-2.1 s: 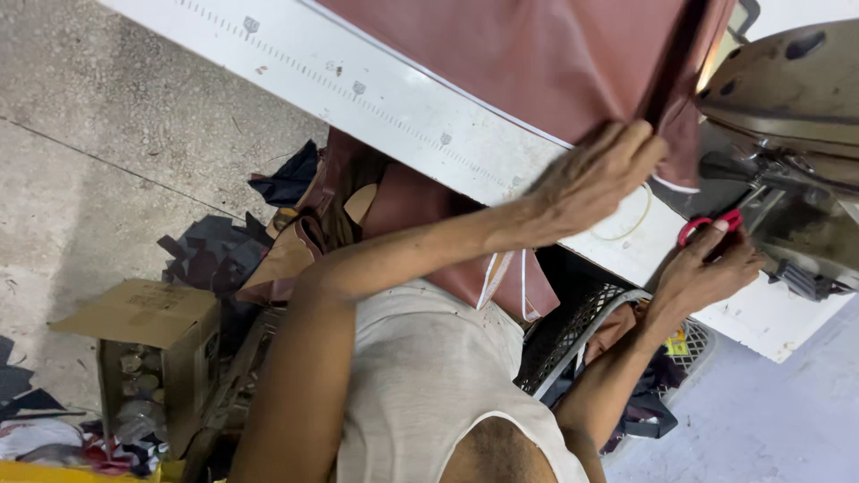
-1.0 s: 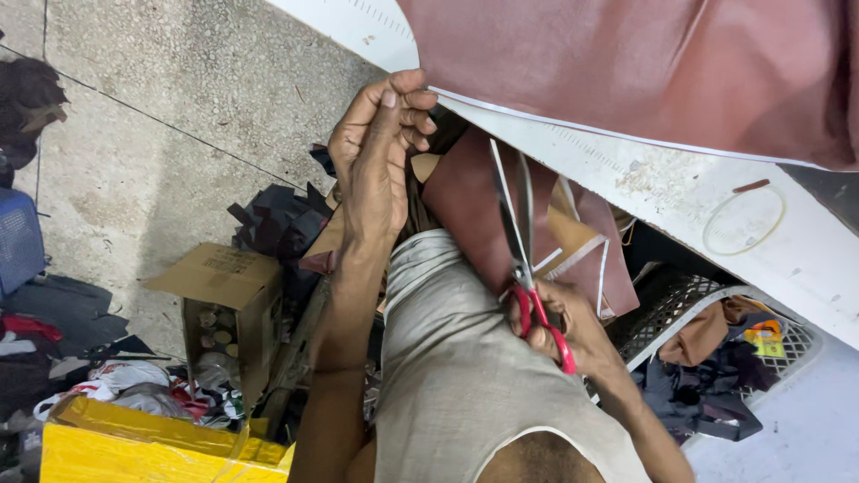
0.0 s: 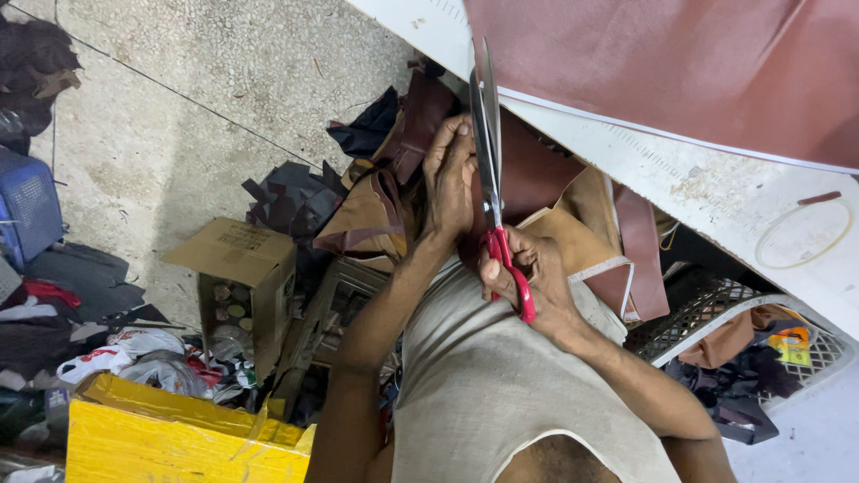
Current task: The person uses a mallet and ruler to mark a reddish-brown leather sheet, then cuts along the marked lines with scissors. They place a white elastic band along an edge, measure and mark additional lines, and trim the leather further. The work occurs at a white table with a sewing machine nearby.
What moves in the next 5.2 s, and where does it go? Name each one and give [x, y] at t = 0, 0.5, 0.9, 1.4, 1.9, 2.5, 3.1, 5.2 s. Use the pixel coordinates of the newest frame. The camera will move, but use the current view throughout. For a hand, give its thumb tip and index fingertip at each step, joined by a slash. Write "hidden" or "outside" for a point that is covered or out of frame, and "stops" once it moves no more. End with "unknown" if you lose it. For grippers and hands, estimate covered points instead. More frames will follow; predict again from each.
red-handled scissors: [495, 221] [494, 221] [493, 220] [497, 222] [505, 227] [686, 257] outside outside
reddish-brown leather panel with white edging: [678, 67] [678, 67] [678, 67] [678, 67] [678, 67] [678, 67] [678, 67] [699, 1]
reddish-brown leather panel with tan backing: [564, 215] [564, 215] [564, 215] [564, 215] [562, 222] [536, 229] [580, 271] [729, 307]
left hand: [465, 111]/[485, 107] [468, 116]/[487, 109] [469, 112]/[487, 104] [471, 117]/[490, 110] [521, 163]/[517, 144] [521, 164]/[501, 179] [662, 258]/[686, 242] [631, 55]/outside
right hand: [484, 266]/[489, 271] [478, 266]/[486, 274] [479, 267]/[485, 273] [478, 266]/[498, 284] [487, 269]/[509, 289] [563, 347]/[591, 341] [783, 288]/[800, 319] unknown

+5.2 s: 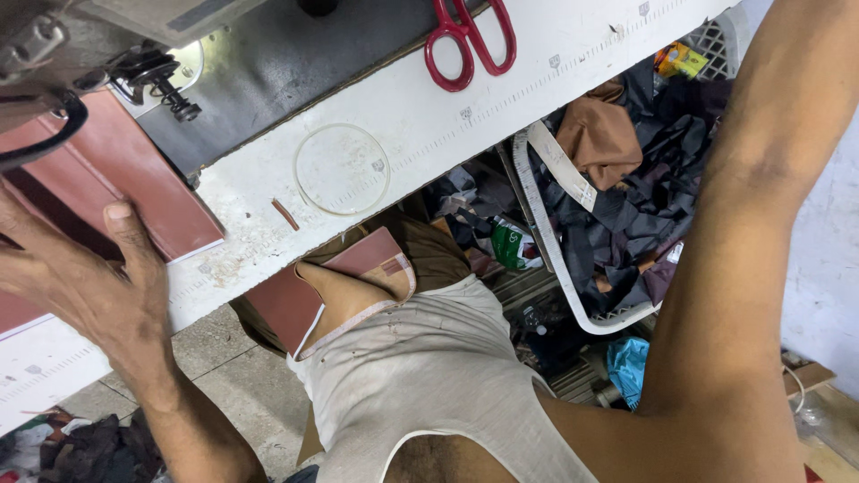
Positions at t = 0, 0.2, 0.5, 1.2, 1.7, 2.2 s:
reddish-brown leather panel with white edging: [74, 195] [74, 189] [83, 182] [74, 191] [142, 265] [95, 291]
thin marking pen refill: hidden hidden hidden [563, 166] [625, 158] hidden
black fabric strip: hidden hidden hidden hidden [592, 177] [655, 160]
left hand: [127, 231]/outside [138, 222]/[12, 181] [182, 244]/[72, 191] [131, 271]/[130, 260] [239, 266]/[200, 245] [345, 265]/[336, 259]

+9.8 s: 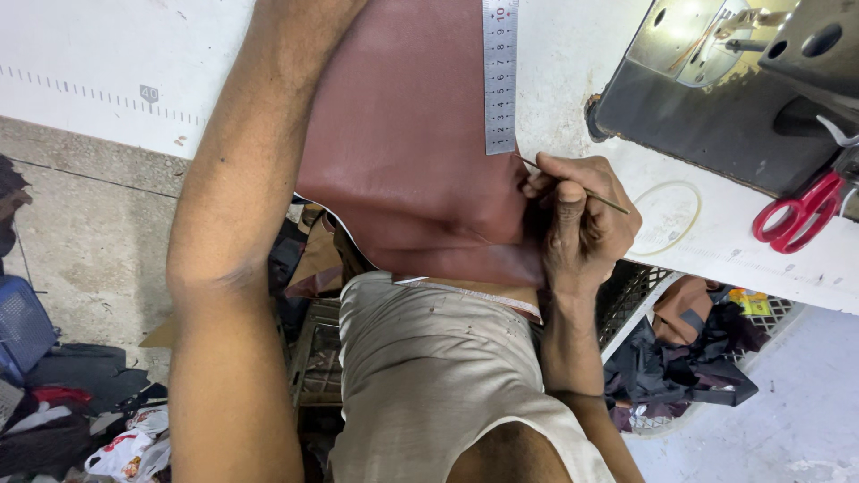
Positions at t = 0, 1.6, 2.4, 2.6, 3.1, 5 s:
reddish-brown leather panel with white edging: [409, 121] [409, 121] [409, 121] [418, 120] [429, 119] [555, 178]
reddish-brown leather panel with tan backing: [483, 290] [483, 290] [483, 290] [483, 290] [483, 290] [372, 34]
steel ruler: [501, 47] [501, 47] [606, 197] [681, 236] [728, 150] [764, 180]
thin marking pen refill: [577, 186] [675, 202] hidden hidden hidden hidden
right hand: [562, 180]/[550, 157] [670, 190]/[637, 165] [660, 277]/[659, 273] [693, 309]/[692, 306] [683, 240]/[697, 233] [628, 194]/[648, 181]

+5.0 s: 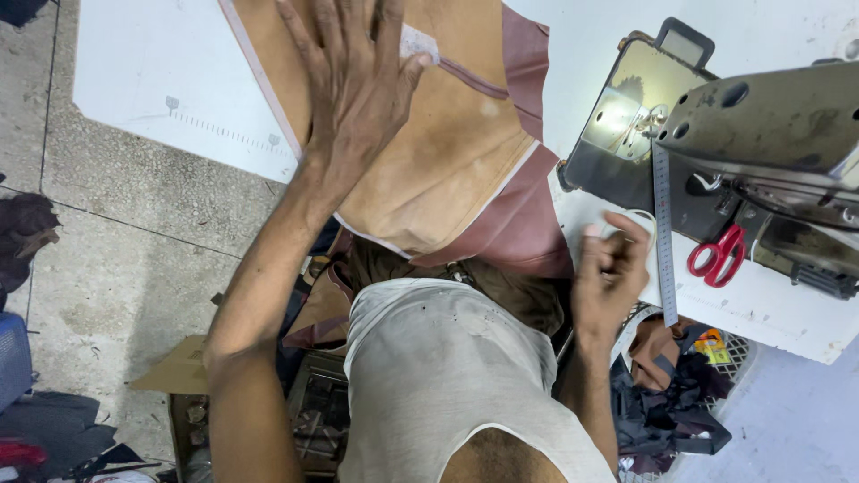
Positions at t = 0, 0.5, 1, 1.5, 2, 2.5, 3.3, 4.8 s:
reddish-brown leather panel with tan backing: [409, 114] [401, 99] [392, 83] [417, 83] [417, 83] [417, 83] [417, 83] outside
black metal mallet: hidden hidden [717, 279] [572, 244] [571, 230] [561, 210] [640, 140] outside
right hand: [592, 238]/[605, 228] [712, 224]/[742, 216] [705, 253]/[717, 251] [558, 243]/[566, 234] [560, 235]/[567, 219] [553, 217]/[560, 200] [624, 146]/[627, 140] [582, 197]/[558, 185]

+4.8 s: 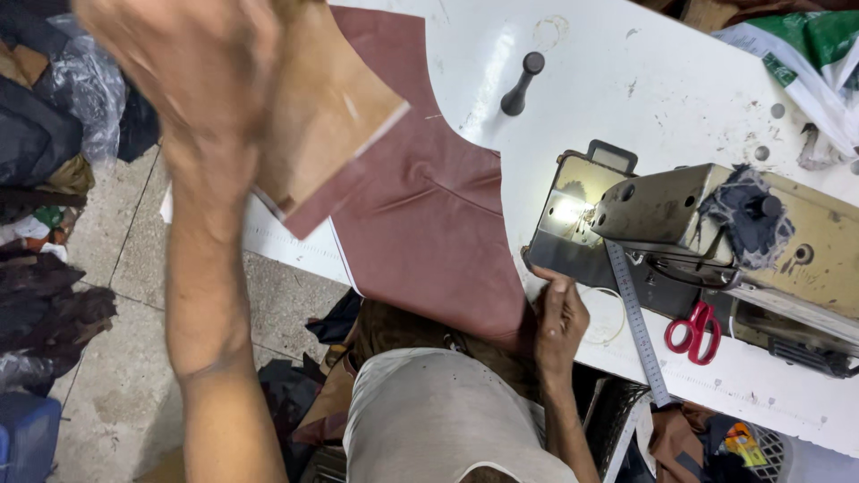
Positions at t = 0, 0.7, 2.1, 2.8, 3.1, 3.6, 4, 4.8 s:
reddish-brown leather panel with white edging: [416, 195] [416, 195] [416, 195] [416, 195] [416, 195] [401, 109] [407, 124] [418, 154]
reddish-brown leather panel with tan backing: [309, 114] [391, 201] [393, 207] [393, 207] [393, 207] [350, 188] [282, 307] [468, 382]
thin marking pen refill: hidden [519, 245] [502, 231] [502, 231] [543, 240] [477, 164] hidden hidden
left hand: [252, 2]/[264, 8] [468, 328]/[451, 297] [367, 244]/[357, 224] [367, 244]/[357, 225] [361, 242]/[335, 212] [207, 158]/[214, 162] [359, 373]/[362, 360] [520, 398]/[529, 404]
right hand: [556, 279]/[537, 270] [516, 241]/[505, 227] [500, 227]/[487, 218] [501, 227]/[489, 217] [546, 234]/[521, 227] [462, 161]/[483, 152] unknown

